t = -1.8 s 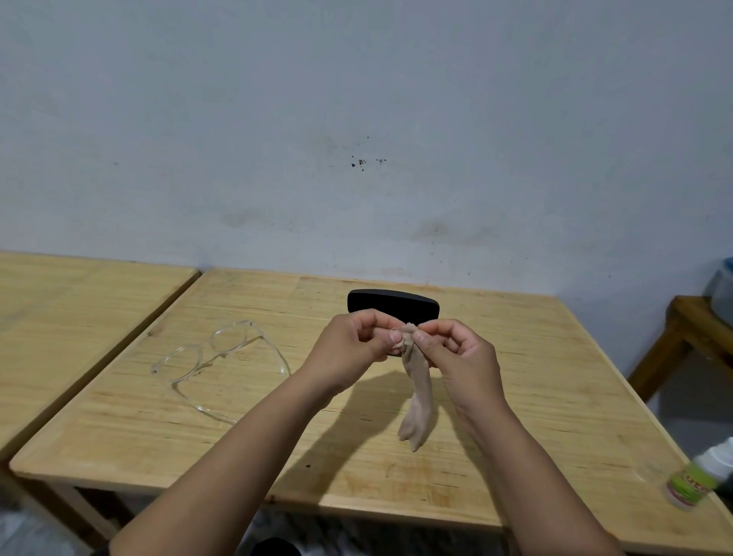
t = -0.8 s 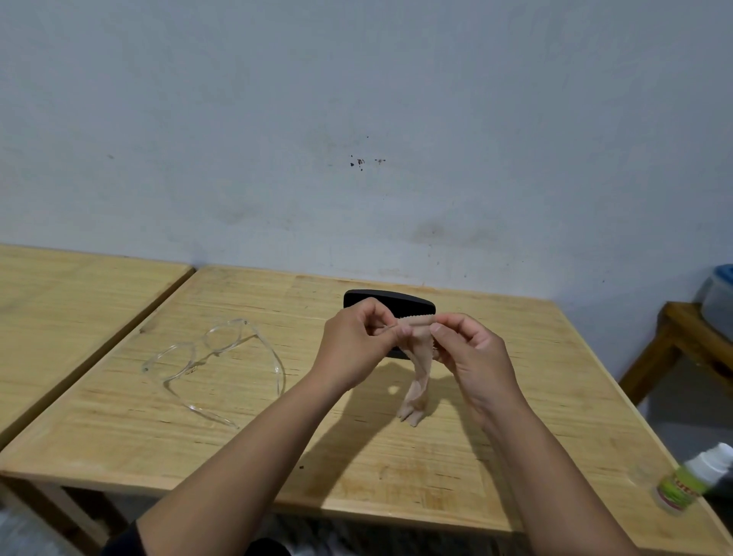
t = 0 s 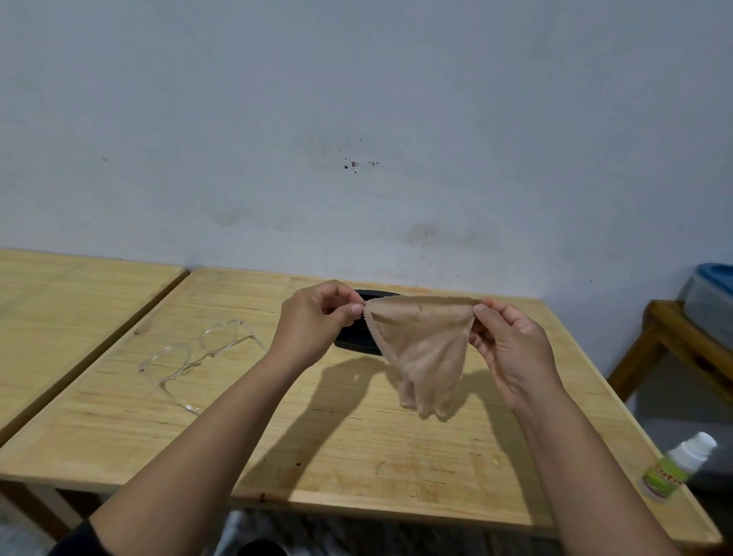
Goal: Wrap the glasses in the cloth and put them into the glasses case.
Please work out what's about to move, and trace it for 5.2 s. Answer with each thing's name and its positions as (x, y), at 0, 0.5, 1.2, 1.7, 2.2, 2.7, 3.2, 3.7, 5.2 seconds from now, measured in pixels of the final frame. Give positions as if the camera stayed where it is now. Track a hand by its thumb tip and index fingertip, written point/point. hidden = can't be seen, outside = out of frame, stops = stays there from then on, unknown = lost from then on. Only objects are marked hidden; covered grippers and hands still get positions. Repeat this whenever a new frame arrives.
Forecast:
beige cleaning cloth: (424, 346) (412, 313) (400, 425) (399, 421) stops
clear-framed glasses: (196, 351) (196, 351) (196, 351) (196, 351) (196, 351) (196, 351) (196, 351) (201, 347) (393, 408)
left hand: (360, 307)/(364, 306) (354, 292)/(365, 291) (364, 404)/(375, 394) (368, 363)/(366, 368) (351, 360)/(351, 352) (362, 462)/(354, 417) (190, 399)/(209, 377) (158, 399)/(165, 386) (351, 378)/(357, 367)
right hand: (472, 305)/(474, 302) (471, 308)/(470, 303) (458, 400)/(447, 391) (431, 380)/(428, 371) (434, 385)/(432, 370) (427, 455)/(424, 428) (317, 368)/(305, 360) (273, 349)/(251, 343) (457, 386)/(452, 371)

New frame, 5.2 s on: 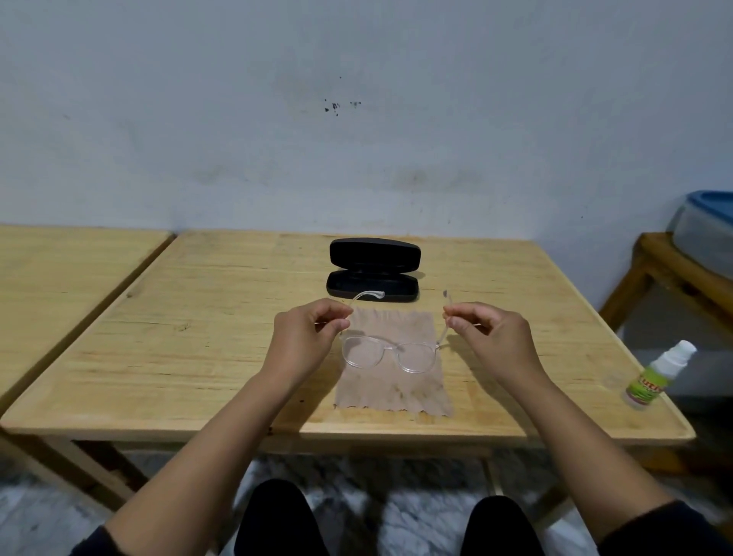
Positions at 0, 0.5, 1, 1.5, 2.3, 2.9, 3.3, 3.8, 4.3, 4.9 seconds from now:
beige cleaning cloth: (393, 362) (393, 362) (389, 344) (390, 338) (392, 332) (389, 346) (392, 349) stops
left hand: (347, 319)/(351, 309) (345, 390)/(346, 361) (348, 354)/(349, 351) (329, 307)/(326, 312) (350, 301)/(356, 306) (336, 328)/(339, 331) (348, 343)/(343, 340) (355, 306)/(362, 298) (360, 312)/(364, 303) (343, 330)/(344, 329)
right hand: (450, 319)/(445, 305) (441, 396)/(437, 369) (433, 358)/(429, 357) (460, 325)/(457, 322) (432, 305)/(426, 308) (451, 329)/(446, 331) (443, 349)/(445, 340) (422, 335)/(417, 326) (433, 324)/(427, 319) (425, 351)/(423, 335)

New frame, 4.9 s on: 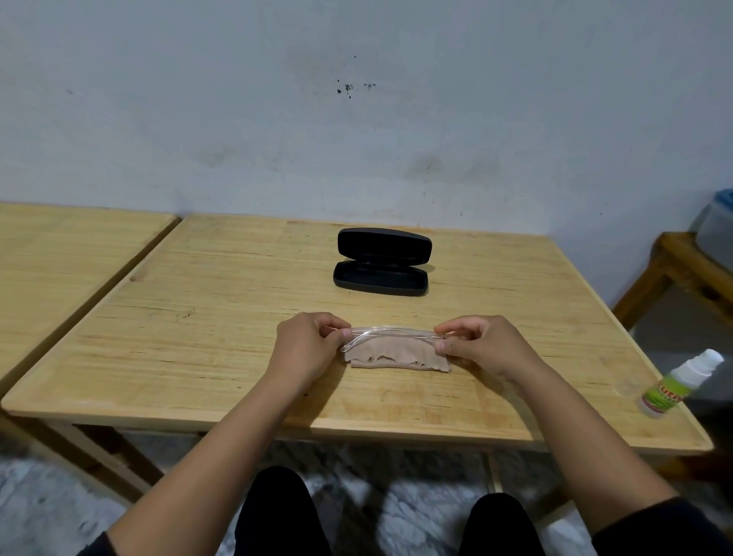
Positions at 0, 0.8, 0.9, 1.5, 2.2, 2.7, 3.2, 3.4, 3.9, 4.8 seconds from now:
beige cleaning cloth: (396, 350) (383, 273) (382, 268) (380, 276) (383, 276) (383, 276) hidden hidden hidden hidden
clear-framed glasses: (395, 339) (383, 261) (382, 257) (379, 266) (382, 267) (382, 267) hidden hidden hidden hidden
black glasses case: (383, 261) (383, 261) (383, 261) (383, 261) (383, 261) (382, 265) (380, 272) (382, 273) (382, 246) (375, 226)
left hand: (350, 323)/(351, 322) (344, 249)/(344, 246) (344, 244)/(344, 242) (337, 253)/(343, 255) (354, 277)/(331, 253) (352, 286)/(333, 259) (350, 287)/(335, 255) (350, 285)/(337, 256) (352, 254)/(340, 232) (351, 229)/(339, 212)
right hand: (433, 349)/(433, 332) (420, 264)/(424, 254) (418, 260)/(422, 251) (416, 265)/(416, 262) (434, 250)/(435, 245) (428, 245)/(425, 241) (425, 278)/(423, 266) (420, 285)/(427, 265) (419, 251)/(429, 237) (407, 233)/(415, 220)

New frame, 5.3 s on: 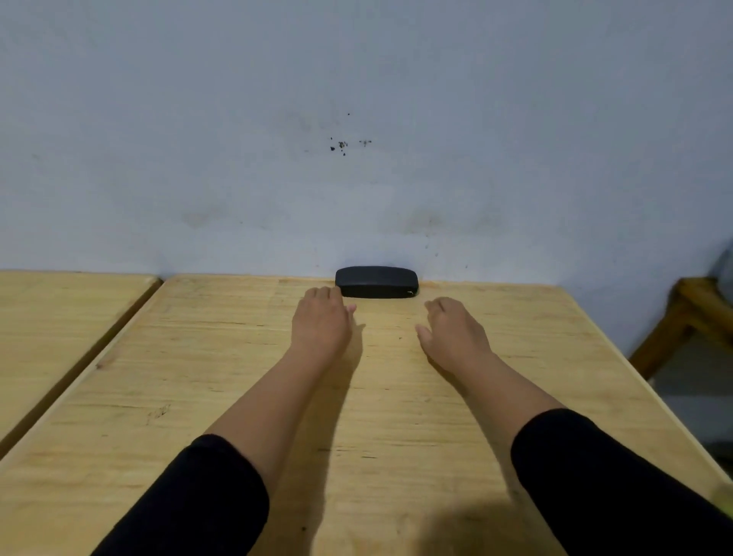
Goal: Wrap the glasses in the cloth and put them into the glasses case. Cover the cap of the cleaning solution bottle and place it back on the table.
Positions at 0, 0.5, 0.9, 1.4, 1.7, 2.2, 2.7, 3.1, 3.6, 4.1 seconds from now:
small spray bottle with green label: outside outside outside outside outside outside outside (728, 488) (521, 316) (441, 270)
clear plastic bottle cap: (688, 492) (688, 492) (688, 492) (688, 492) (692, 491) outside outside outside (530, 292) (444, 250)
left hand: (350, 297)/(333, 286) (441, 277)/(412, 259) (639, 362)/(596, 323) (718, 510)/(703, 461) (714, 500)/(718, 483) outside (651, 465)/(634, 428) (645, 458)/(631, 425) (426, 341)/(413, 329) (406, 331)/(388, 311)
right hand: (418, 318)/(428, 294) (527, 306)/(542, 275) outside outside outside outside (732, 505)/outside (712, 487)/outside (520, 324)/(533, 278) (440, 276)/(443, 241)

